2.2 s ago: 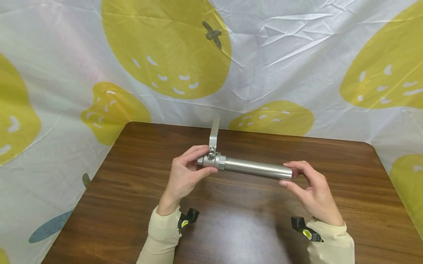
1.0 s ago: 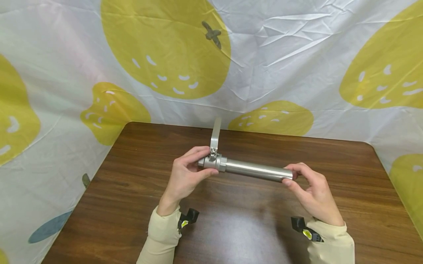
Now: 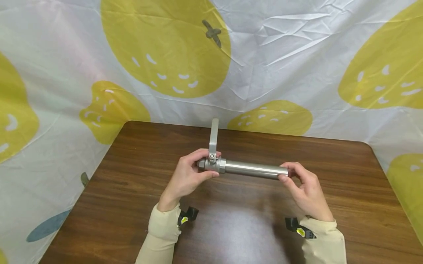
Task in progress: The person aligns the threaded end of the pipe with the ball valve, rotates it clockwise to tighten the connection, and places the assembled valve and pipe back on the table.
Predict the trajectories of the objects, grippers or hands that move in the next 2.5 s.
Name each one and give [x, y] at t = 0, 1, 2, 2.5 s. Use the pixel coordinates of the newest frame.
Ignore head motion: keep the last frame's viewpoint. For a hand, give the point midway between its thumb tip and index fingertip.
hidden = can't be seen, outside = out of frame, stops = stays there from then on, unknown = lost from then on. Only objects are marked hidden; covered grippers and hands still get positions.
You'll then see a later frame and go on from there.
steel ball valve with lever handle: [212, 164] [219, 168] [220, 174] [221, 175]
stainless steel pipe: [256, 170] [252, 173] [251, 181] [250, 182]
left hand: [221, 164] [224, 169] stops
right hand: [278, 171] [270, 171] [267, 179] [266, 180]

